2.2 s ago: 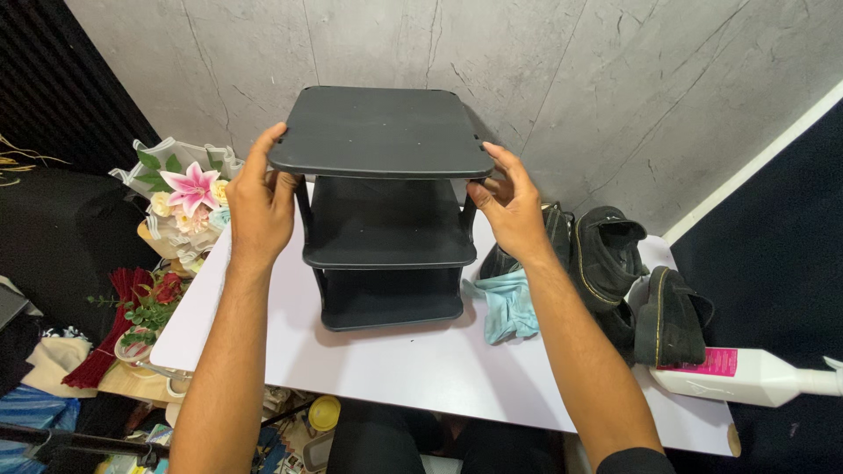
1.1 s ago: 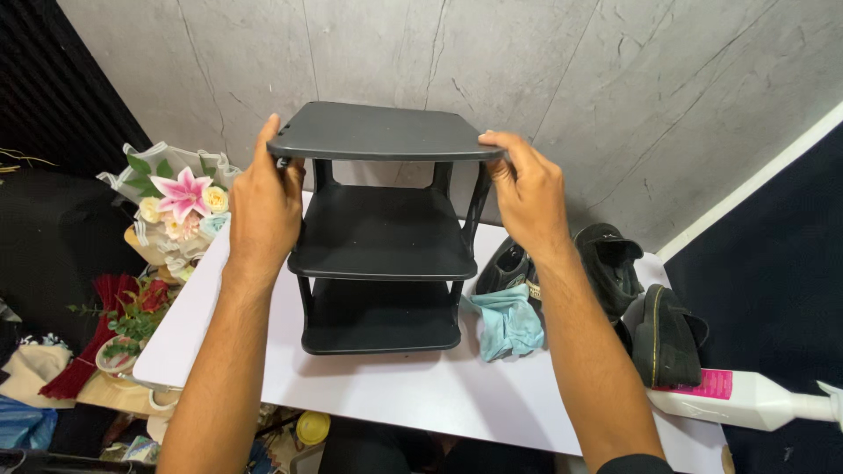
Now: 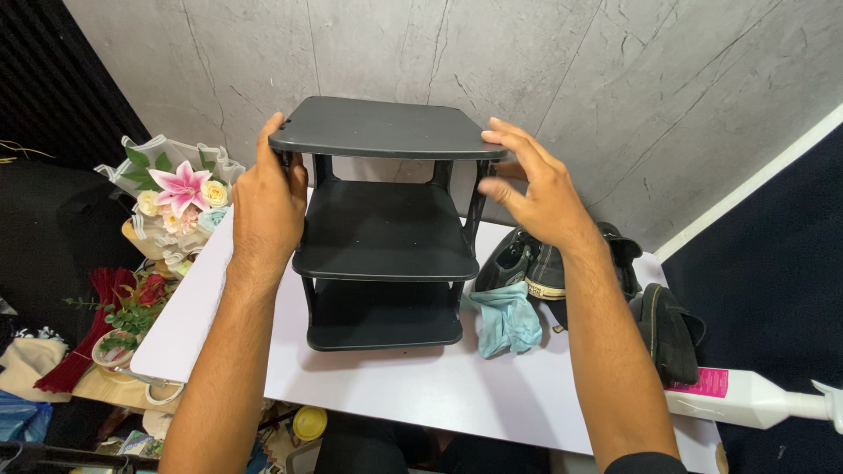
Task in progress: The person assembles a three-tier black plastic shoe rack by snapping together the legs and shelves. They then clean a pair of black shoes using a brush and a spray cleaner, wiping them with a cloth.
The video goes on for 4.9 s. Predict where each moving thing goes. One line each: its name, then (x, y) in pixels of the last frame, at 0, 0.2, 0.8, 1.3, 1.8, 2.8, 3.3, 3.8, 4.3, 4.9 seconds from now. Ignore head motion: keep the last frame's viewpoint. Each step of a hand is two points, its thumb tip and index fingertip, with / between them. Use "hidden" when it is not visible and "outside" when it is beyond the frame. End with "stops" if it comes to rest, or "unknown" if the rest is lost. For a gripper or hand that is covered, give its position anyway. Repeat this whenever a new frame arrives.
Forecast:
black three-tier shoe rack: (386, 221) (383, 221) (395, 216) (396, 213) (391, 216) (393, 213) (389, 213) (390, 215) (393, 214) (395, 203)
left hand: (295, 164)/(273, 115) (296, 163)/(275, 116) (306, 172)/(291, 125) (306, 166)/(292, 127) (297, 169)/(276, 133) (298, 174)/(274, 130) (295, 164)/(267, 129) (305, 163)/(284, 128) (316, 184)/(292, 128) (304, 205)/(311, 171)
right hand: (479, 186)/(485, 135) (474, 192)/(483, 132) (488, 172)/(485, 143) (485, 170)/(482, 141) (474, 166)/(473, 143) (476, 160)/(475, 137) (482, 163)/(475, 140) (481, 161)/(474, 141) (481, 172)/(476, 149) (475, 200)/(472, 174)

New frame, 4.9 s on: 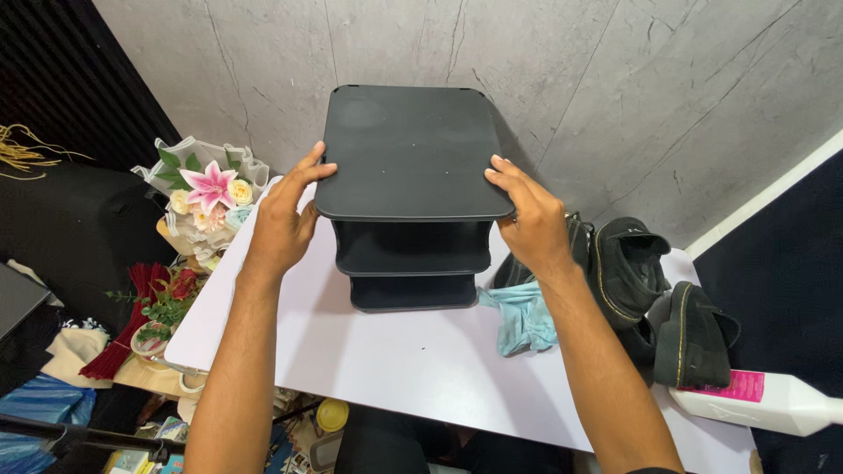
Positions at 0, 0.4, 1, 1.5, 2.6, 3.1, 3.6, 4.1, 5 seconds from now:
black three-tier shoe rack: (412, 198) (386, 192) (366, 188) (362, 187) (351, 185) stops
black loafer with metal buckle: (628, 270) (628, 270) (628, 270) (628, 270) (628, 270) (628, 270) (653, 282) (643, 278) (625, 274)
black loafer with yellow stitching: (693, 336) (693, 336) (693, 336) (693, 336) (693, 336) (693, 336) (716, 361) (723, 362) (743, 346)
white shoe brush: hidden hidden hidden hidden hidden hidden hidden (674, 342) (643, 337)
left hand: (322, 201)/(329, 168) (300, 184)/(307, 146) (299, 172)/(302, 139) (318, 183)/(267, 143) (608, 274)/(608, 214) (662, 307)/(667, 252) (686, 335)/(655, 272) (662, 306)/(643, 284) (616, 287)/(601, 277)
right hand: (493, 197)/(490, 170) (469, 212)/(466, 180) (473, 206)/(462, 177) (472, 216)/(479, 170) (646, 274)/(681, 242) (697, 306)/(731, 282) (679, 331)/(700, 305) (695, 321)/(704, 303) (659, 302)/(654, 288)

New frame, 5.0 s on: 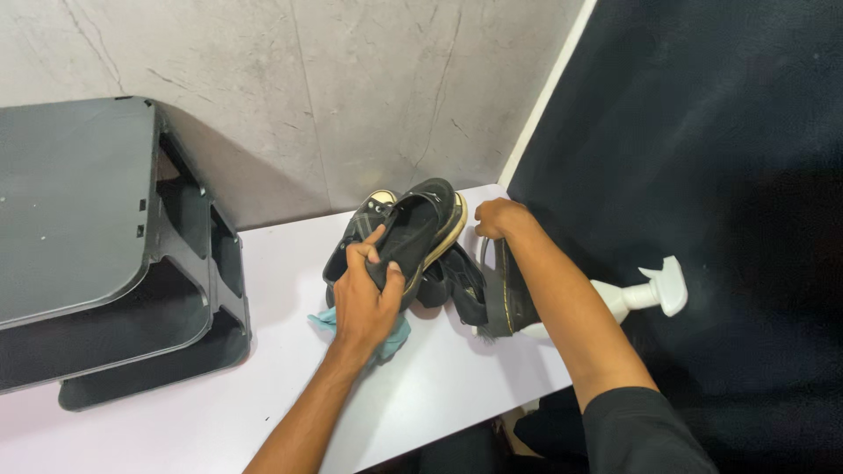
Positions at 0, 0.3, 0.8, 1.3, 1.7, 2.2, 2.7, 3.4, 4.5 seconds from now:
black loafer with metal buckle: (415, 237) (409, 245) (381, 261) (346, 282) (345, 286) (378, 301) (352, 303) (335, 284) (326, 311)
white shoe brush: (482, 270) (481, 268) (479, 211) (451, 178) (427, 227) (425, 236) (413, 260) (386, 283) (357, 294)
left hand: (393, 267)/(375, 262) (382, 273)/(365, 268) (346, 291)/(326, 289) (295, 330)/(277, 333) (307, 355)/(283, 351) (370, 376)/(308, 309) (343, 367)/(319, 320) (348, 365)/(290, 307) (314, 393)/(283, 334)
right hand: (482, 233)/(477, 219) (478, 235)/(477, 223) (480, 160)/(484, 142) (498, 171)/(510, 149) (448, 278)/(444, 236) (442, 279)/(441, 244) (413, 288)/(422, 252) (391, 314)/(386, 276) (375, 319)/(343, 289)

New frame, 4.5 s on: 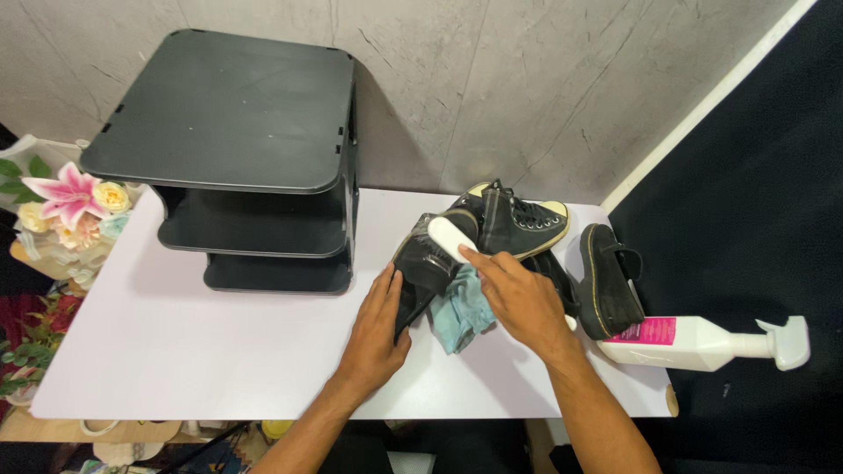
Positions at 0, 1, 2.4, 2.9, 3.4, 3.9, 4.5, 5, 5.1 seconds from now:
black loafer with metal buckle: (424, 267) (407, 266) (394, 267) (398, 281) (394, 302) (399, 299) stops
white shoe brush: (472, 255) (504, 242) (520, 227) (481, 245) (428, 263) (454, 269) (441, 245) (432, 235) (417, 248)
left hand: (402, 332)/(394, 271) (393, 333)/(375, 278) (390, 331)/(363, 283) (394, 338)/(367, 286) (385, 357)/(363, 290) (399, 335)/(378, 277) stops
right hand: (481, 283)/(463, 246) (493, 262)/(509, 239) (528, 238)/(533, 226) (480, 260)/(493, 249) (445, 289)/(416, 254) (466, 290)/(447, 257) (449, 264)/(430, 236) (434, 253)/(413, 225) (430, 262)/(409, 238)

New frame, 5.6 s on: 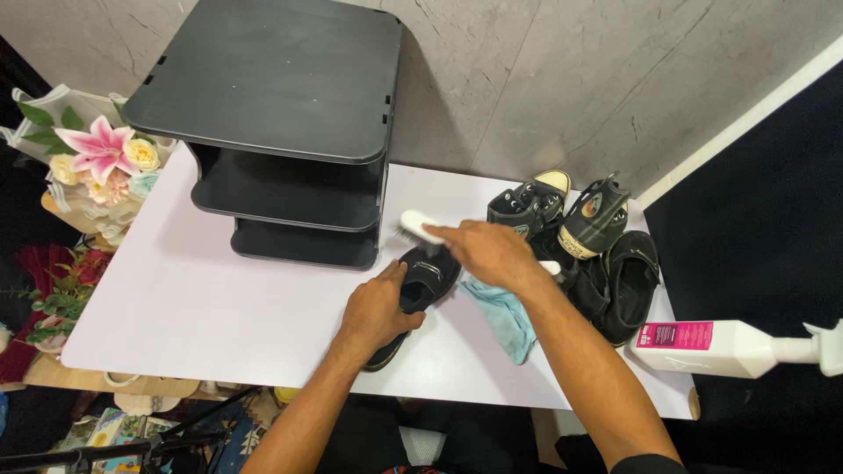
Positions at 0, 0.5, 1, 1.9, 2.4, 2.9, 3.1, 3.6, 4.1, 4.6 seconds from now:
black loafer with metal buckle: (419, 284) (418, 288) (421, 286) (418, 287) (419, 276) (425, 278) (428, 285) (431, 296) (429, 298) (418, 291)
white shoe brush: (441, 237) (443, 246) (460, 238) (464, 249) (482, 258) (480, 244) (510, 217) (510, 228) (511, 224) (490, 238)
left hand: (416, 323)/(398, 267) (414, 324)/(397, 268) (414, 326)/(396, 272) (413, 325)/(396, 271) (425, 281)/(418, 259) (429, 274)/(429, 269) (432, 283)/(431, 272) (435, 295)/(434, 279) (432, 299)/(425, 281) (423, 290)/(420, 273)
right hand: (456, 248)/(428, 226) (462, 251)/(428, 232) (467, 250)/(440, 227) (465, 263)/(448, 237) (489, 280)/(476, 249) (493, 265)/(464, 237) (517, 240)/(486, 207) (524, 246)/(491, 216) (524, 242)/(491, 211) (504, 251)/(473, 227)

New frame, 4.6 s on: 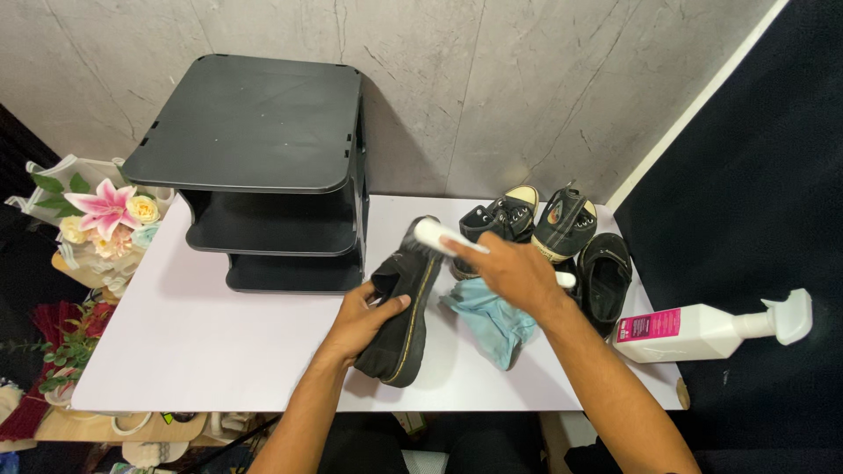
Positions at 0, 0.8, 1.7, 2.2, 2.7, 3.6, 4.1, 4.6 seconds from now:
black loafer with metal buckle: (403, 303) (405, 298) (430, 273) (420, 271) (430, 291) (403, 274) (399, 277) (391, 276)
white shoe brush: (462, 246) (484, 224) (498, 198) (484, 222) (482, 223) (439, 262) (443, 247) (461, 244)
left hand: (406, 301)/(404, 286) (407, 309)/(396, 272) (420, 323)/(397, 266) (430, 324)/(391, 275) (424, 252)/(439, 222) (397, 231)/(384, 200) (372, 241)/(369, 209) (348, 244)/(354, 210)
right hand: (477, 257)/(445, 237) (483, 243)/(468, 216) (498, 220)/(495, 185) (454, 234)/(456, 232) (468, 228)/(458, 219) (455, 289)/(449, 252) (456, 272)/(451, 239) (465, 258)/(462, 230)

